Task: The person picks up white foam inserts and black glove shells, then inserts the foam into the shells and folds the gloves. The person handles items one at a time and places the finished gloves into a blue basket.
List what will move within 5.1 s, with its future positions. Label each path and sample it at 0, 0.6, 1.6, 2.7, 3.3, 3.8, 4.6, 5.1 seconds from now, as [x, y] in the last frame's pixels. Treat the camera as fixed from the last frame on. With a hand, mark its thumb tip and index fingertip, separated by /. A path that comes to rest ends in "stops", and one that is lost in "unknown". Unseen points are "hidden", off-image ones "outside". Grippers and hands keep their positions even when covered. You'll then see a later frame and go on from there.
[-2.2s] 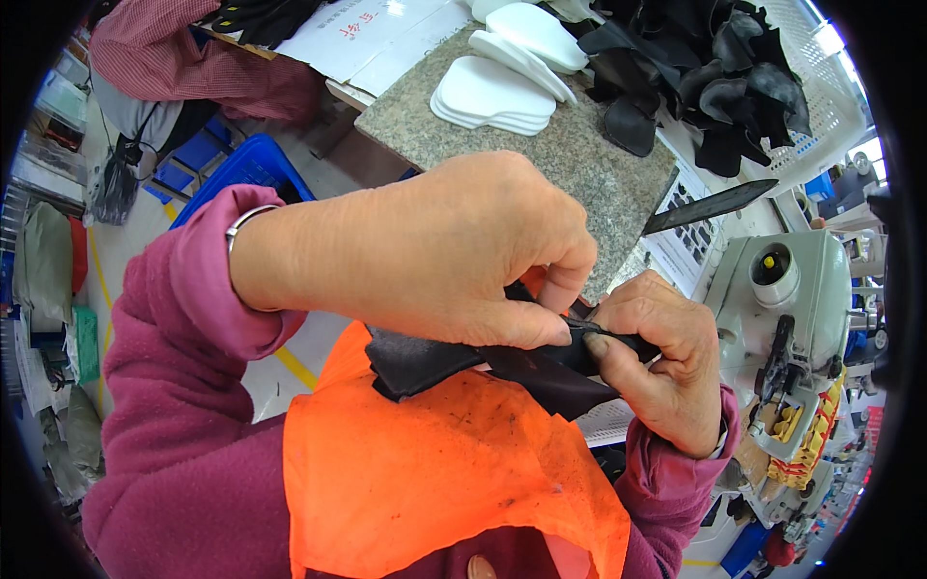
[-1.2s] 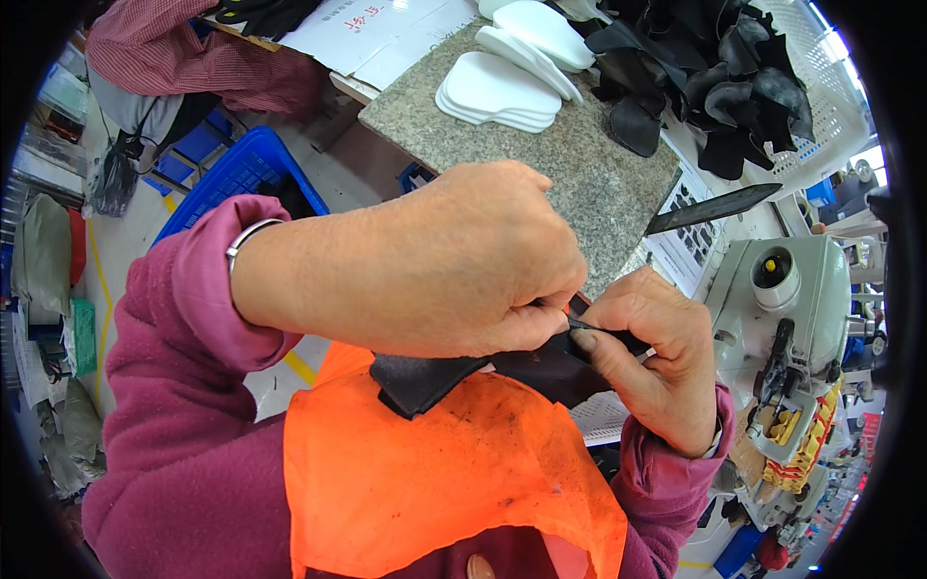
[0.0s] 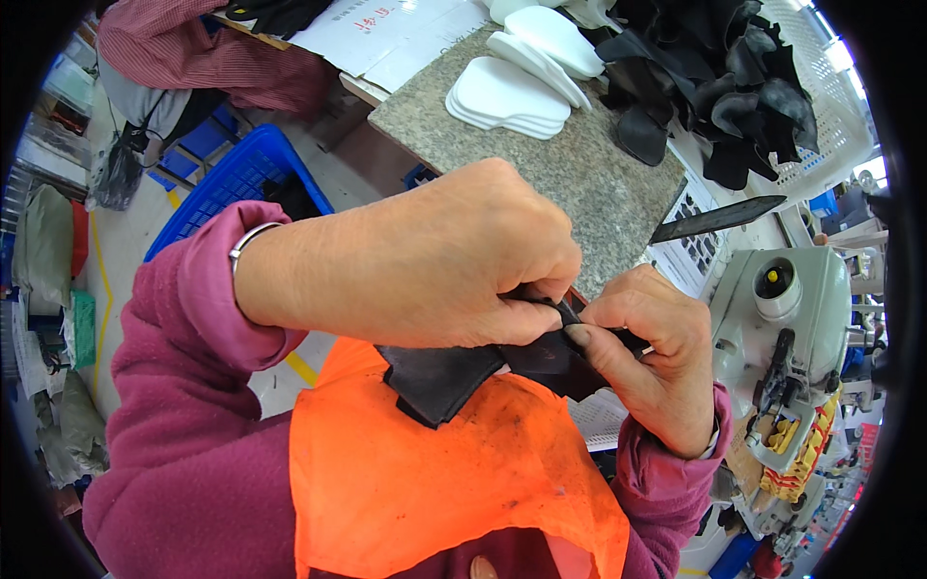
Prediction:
black fabric shell with white foam insert: [517, 356] [518, 358] [511, 352] [479, 340] [398, 272] [403, 241] [399, 236] [407, 231]
left hand: [527, 313]/[517, 293] [521, 302]/[509, 289] [514, 283]/[506, 280] [517, 246]/[558, 216] [362, 284]/[379, 281] [404, 285]/[360, 248] [379, 267]/[356, 234] [432, 266]/[396, 219]
right hand: [580, 335]/[594, 330] [581, 340]/[591, 338] [574, 339]/[585, 334] [552, 293]/[557, 299] [428, 249]/[412, 254] [438, 239]/[438, 248] [434, 241]/[435, 247] [443, 224]/[437, 229]

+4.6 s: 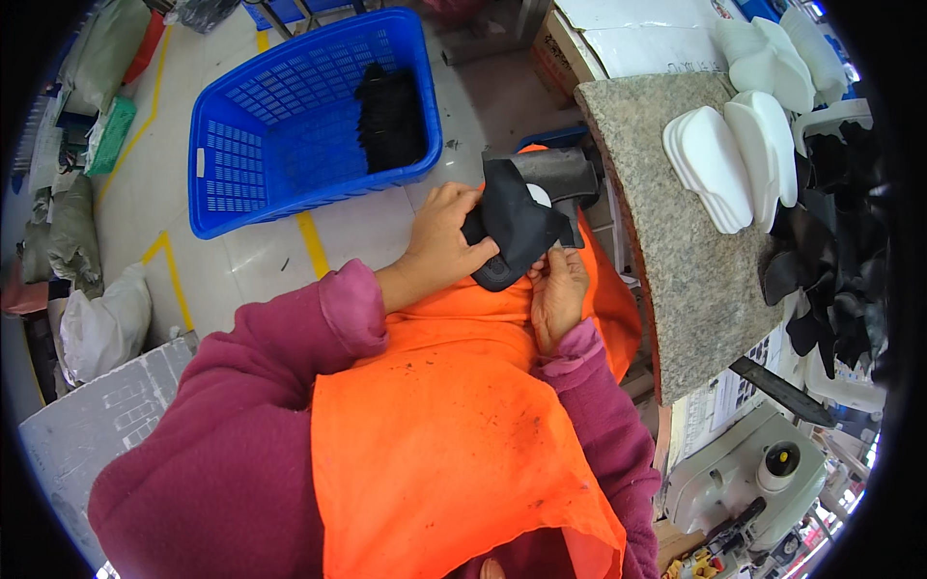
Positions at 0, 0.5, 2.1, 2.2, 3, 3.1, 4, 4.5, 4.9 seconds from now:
black fabric shell with white foam insert: [523, 217] [529, 213] [522, 226] [519, 226] [577, 265] [592, 270] [609, 398] [604, 409] [610, 412]
left hand: [487, 239]/[479, 190] [536, 264]/[525, 195] [512, 131]/[507, 131] [533, 131]/[524, 118] [592, 185]/[584, 183] [606, 191]/[598, 189] [642, 345]/[649, 340] [642, 381]/[631, 358] [663, 380]/[643, 359]
right hand: [551, 240]/[550, 248] [567, 226]/[558, 228] [499, 277]/[499, 265] [494, 283]/[495, 269] [547, 312]/[606, 260] [576, 314]/[642, 279] [653, 368]/[652, 359] [642, 367]/[653, 364] [665, 390]/[680, 383]

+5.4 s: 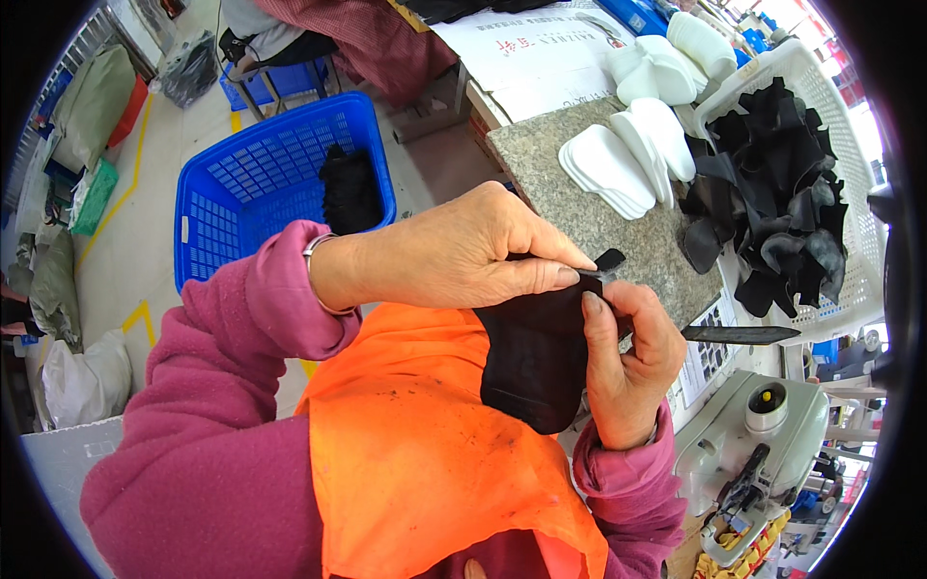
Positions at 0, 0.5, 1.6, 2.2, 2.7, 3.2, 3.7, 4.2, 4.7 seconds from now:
black fabric shell with white foam insert: [540, 336] [540, 343] [537, 313] [547, 312] [548, 314] [546, 316] [555, 347] [582, 328] [592, 336]
left hand: [563, 287]/[586, 269] [565, 286]/[584, 265] [558, 272]/[548, 222] [576, 259]/[549, 237] [585, 242]/[556, 234] [589, 234]/[557, 225] [585, 235]/[546, 237] [595, 263]/[593, 247] [593, 272]/[609, 277]
right hand: [591, 297]/[602, 300] [593, 295]/[602, 295] [630, 270]/[629, 264] [639, 274]/[638, 269] [651, 278]/[648, 273] [655, 269]/[650, 265] [648, 273]/[639, 274] [620, 291]/[619, 298] [625, 306]/[630, 320]

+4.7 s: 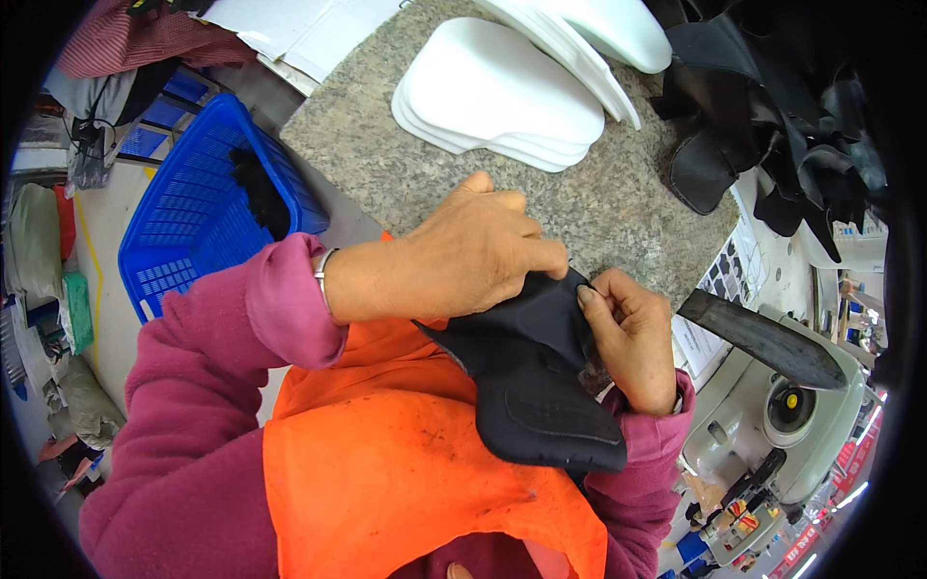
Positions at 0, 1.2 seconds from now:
left hand: [518, 268]/[544, 274] [524, 312]/[566, 305]

